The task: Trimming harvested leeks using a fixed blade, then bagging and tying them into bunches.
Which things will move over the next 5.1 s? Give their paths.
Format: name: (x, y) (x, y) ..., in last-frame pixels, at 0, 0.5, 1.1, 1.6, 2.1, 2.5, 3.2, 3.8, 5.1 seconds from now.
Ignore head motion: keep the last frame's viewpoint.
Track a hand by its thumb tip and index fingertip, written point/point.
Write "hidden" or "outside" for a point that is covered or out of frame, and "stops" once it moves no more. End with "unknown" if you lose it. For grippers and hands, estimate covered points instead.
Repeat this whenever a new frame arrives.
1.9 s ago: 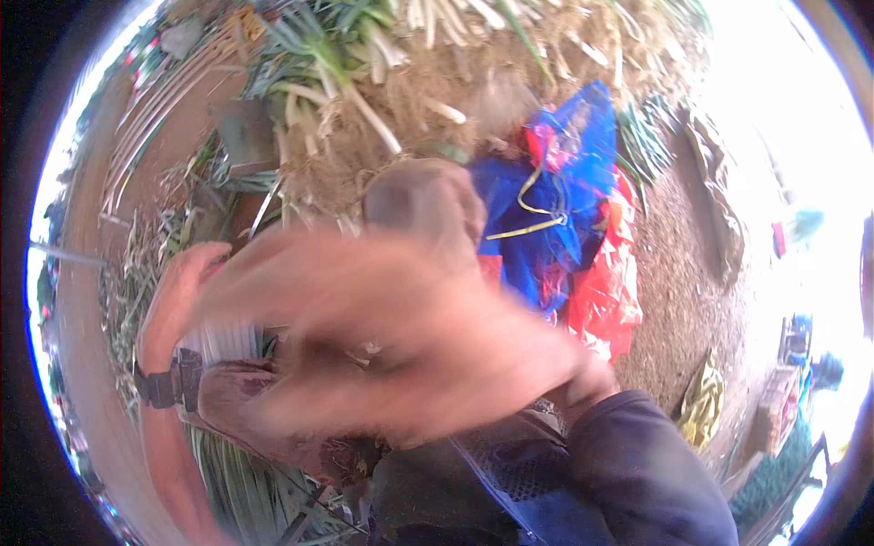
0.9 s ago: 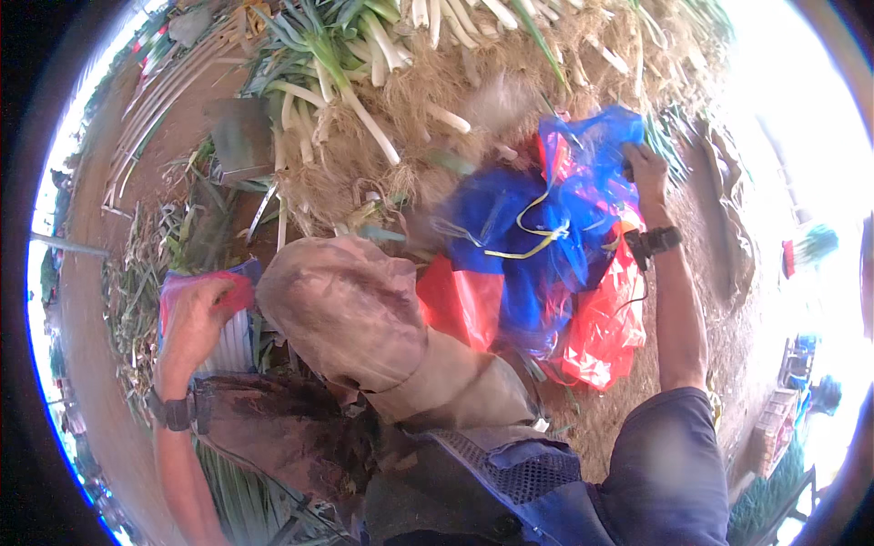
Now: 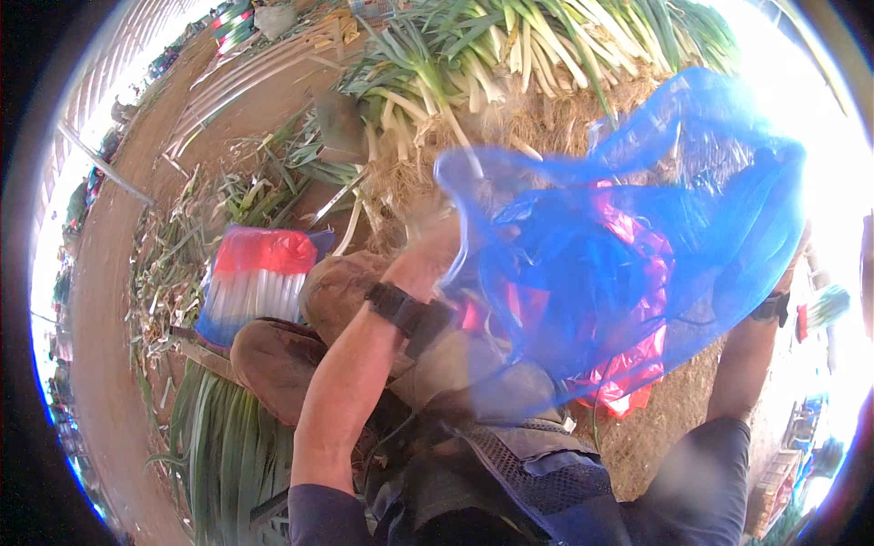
blue mesh bag with yellow drawstring: (628, 232) (499, 183) (390, 236) (378, 239) (392, 238) (404, 238) (413, 167) (432, 168) (300, 283)
left hand: (504, 227)/(507, 227) (413, 188)/(467, 158) (367, 277)/(403, 250) (358, 287)/(393, 259) (351, 278)/(380, 248) (362, 265)/(386, 235) (435, 266)/(439, 227) (362, 189)/(360, 194) (240, 283)/(249, 279)
right hand: (789, 195)/(764, 166) (605, 234)/(602, 214) (450, 222)/(428, 192) (444, 266)/(437, 255) (447, 216)/(444, 230) (457, 190)/(442, 201) (444, 1)/(433, 19) (461, 25)/(464, 54) (368, 261)/(381, 260)

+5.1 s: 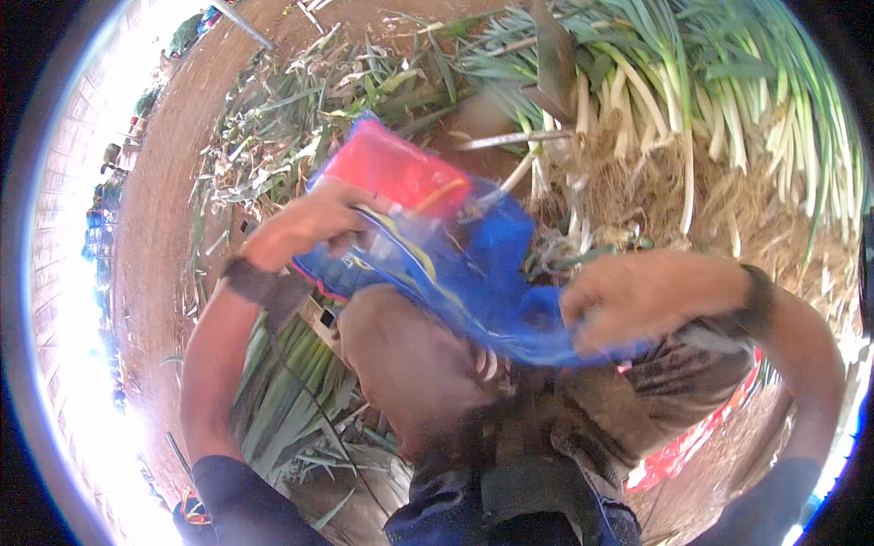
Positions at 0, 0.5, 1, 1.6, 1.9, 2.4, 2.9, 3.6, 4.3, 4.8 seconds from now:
blue mesh bag with yellow drawstring: (464, 280) (428, 172) (411, 120) (395, 214) (376, 218) stops
left hand: (367, 217)/(379, 213) (339, 17)/(329, 22) (348, 168)/(354, 167) (292, 218)/(292, 221) (289, 223)/(297, 215) (290, 465)/(284, 454) (339, 427)/(341, 431) (381, 460)/(375, 456) (289, 471)/(280, 471) (289, 451)/(289, 460)

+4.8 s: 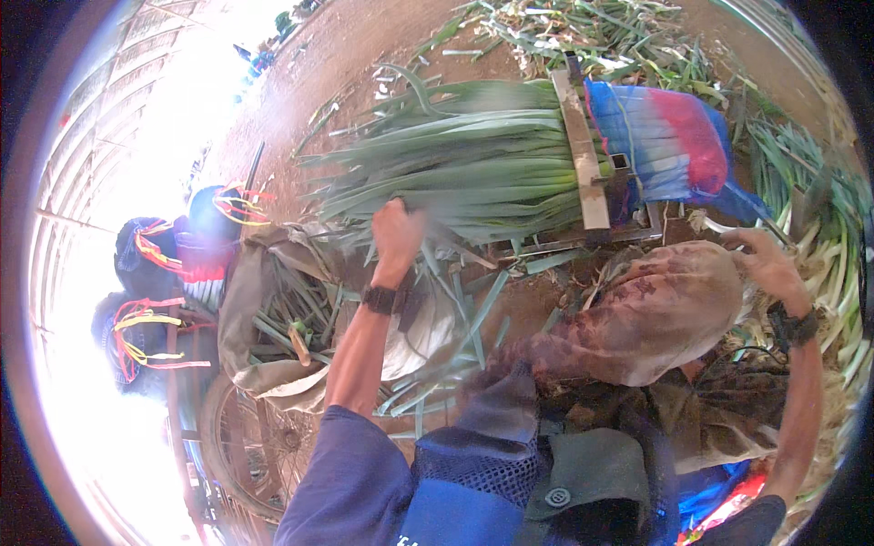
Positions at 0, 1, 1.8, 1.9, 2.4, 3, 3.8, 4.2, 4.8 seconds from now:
long knife with wooden handle: (299, 345) (299, 345) (299, 345) (299, 345) (299, 345) (299, 345) (291, 329) (295, 358) (346, 175)
left hand: (421, 213)/(407, 220) (391, 266)/(394, 247) (408, 262)/(412, 246) (418, 252)/(421, 239) (458, 244)/(451, 240) (451, 229)/(454, 229) (327, 357)/(304, 351) (304, 391)/(311, 386) (320, 288)/(335, 269)
right hand: (731, 257)/(729, 240) (730, 254)/(721, 235) (599, 417)/(594, 392) (590, 420)/(598, 392) (646, 425)/(652, 406) (489, 223)/(457, 159) (521, 227)/(502, 176) (520, 226)/(499, 175) (381, 214)/(392, 180)

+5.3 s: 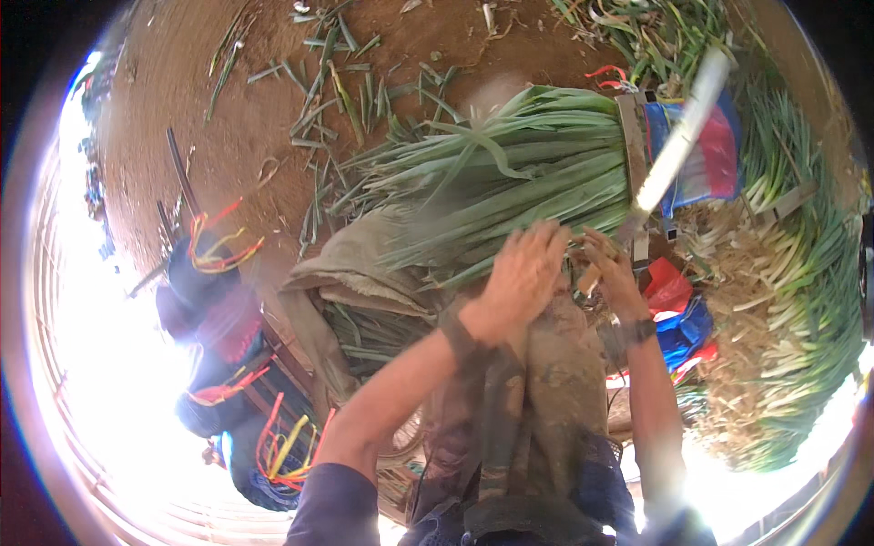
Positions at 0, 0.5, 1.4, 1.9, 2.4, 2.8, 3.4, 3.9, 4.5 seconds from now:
long knife with wooden handle: (669, 157) (593, 148) (606, 99) (535, 86) (523, 135) (522, 148) (547, 158) (547, 157) (566, 168)
left hand: (560, 276)/(565, 230) (513, 237)/(512, 180) (483, 235)/(496, 200) (484, 173)/(464, 134) (465, 135)/(461, 115) (488, 95)/(485, 96) (485, 149)/(483, 141) (495, 140)/(495, 145) (501, 154)/(501, 162)
right hand: (592, 243)/(583, 229) (544, 206)/(542, 203) (537, 198)/(536, 200) (504, 153)/(505, 143) (540, 227)/(548, 229) (525, 250)/(542, 249) (551, 264)/(561, 263) (545, 262)/(555, 265) (554, 288)/(568, 291)

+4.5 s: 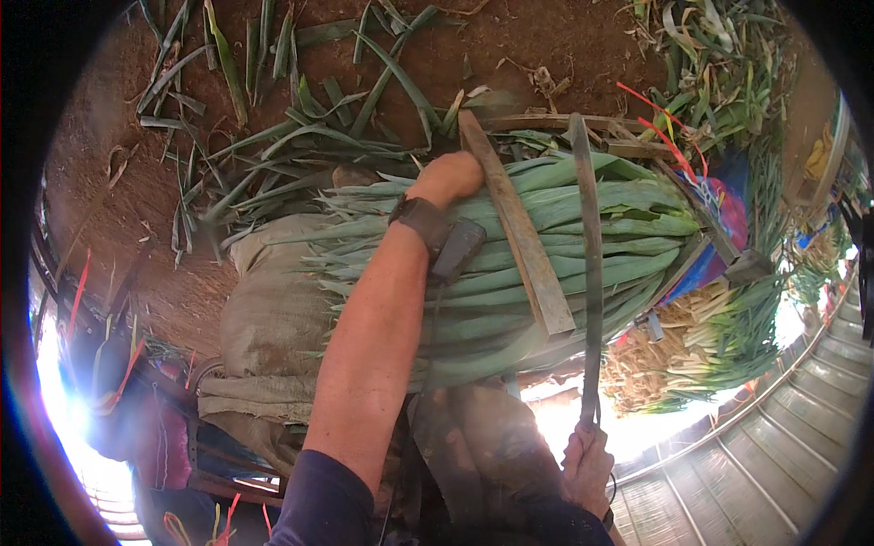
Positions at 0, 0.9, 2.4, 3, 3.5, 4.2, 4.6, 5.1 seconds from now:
long knife with wooden handle: (591, 259) (551, 276) hidden hidden hidden hidden hidden hidden
bunch of green leek tops: (444, 273) (457, 293) (449, 322) (443, 318) (433, 325) (417, 341) (401, 337) (401, 343)
left hand: (479, 170)/(470, 173) (463, 186)/(459, 190) (486, 248)/(479, 246) (466, 234)/(471, 233) (450, 244)/(457, 241) (448, 231)/(453, 229) (414, 252)/(419, 247) (410, 260)/(414, 255)
right hand: (571, 436)/(578, 428) (558, 381)/(560, 370) (542, 408)/(541, 404) (512, 363)/(516, 347) (509, 384)/(515, 370) (484, 387)/(482, 392) (457, 346)/(452, 351) (443, 346)/(437, 347)

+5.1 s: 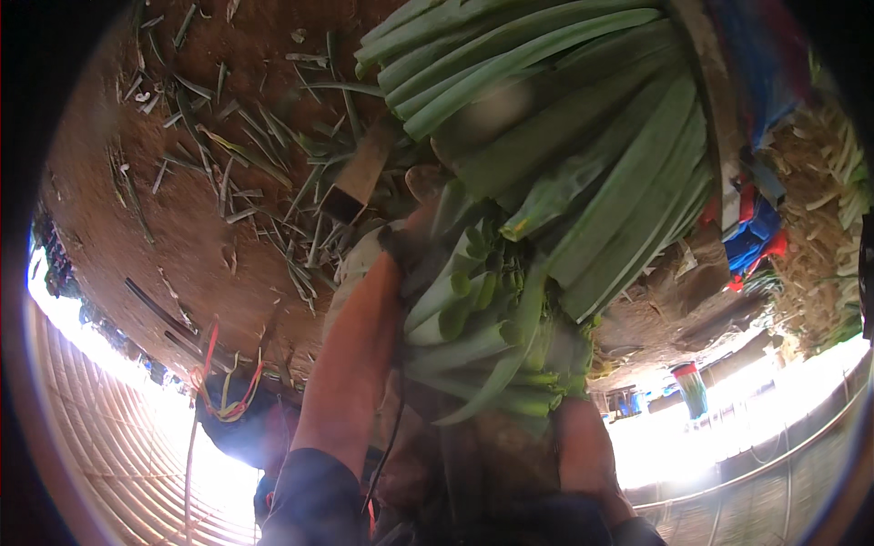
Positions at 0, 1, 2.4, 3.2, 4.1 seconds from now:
long knife with wooden handle: hidden hidden (378, 436) (329, 370) (347, 369)
bunch of green leek tops: (485, 314) (544, 447) (499, 495) (396, 408) (415, 391)
beige woven sack: (352, 280) (352, 280) (352, 280) (352, 280) (398, 369)
left hand: (456, 226)/(464, 220) (618, 430)/(627, 413) (474, 483)/(472, 466) (455, 432)/(427, 412) (458, 384)/(417, 379)
right hand: (549, 310)/(546, 313) (577, 525)/(573, 516) (564, 526)/(562, 508) (382, 399)/(380, 387) (416, 411)/(411, 398)

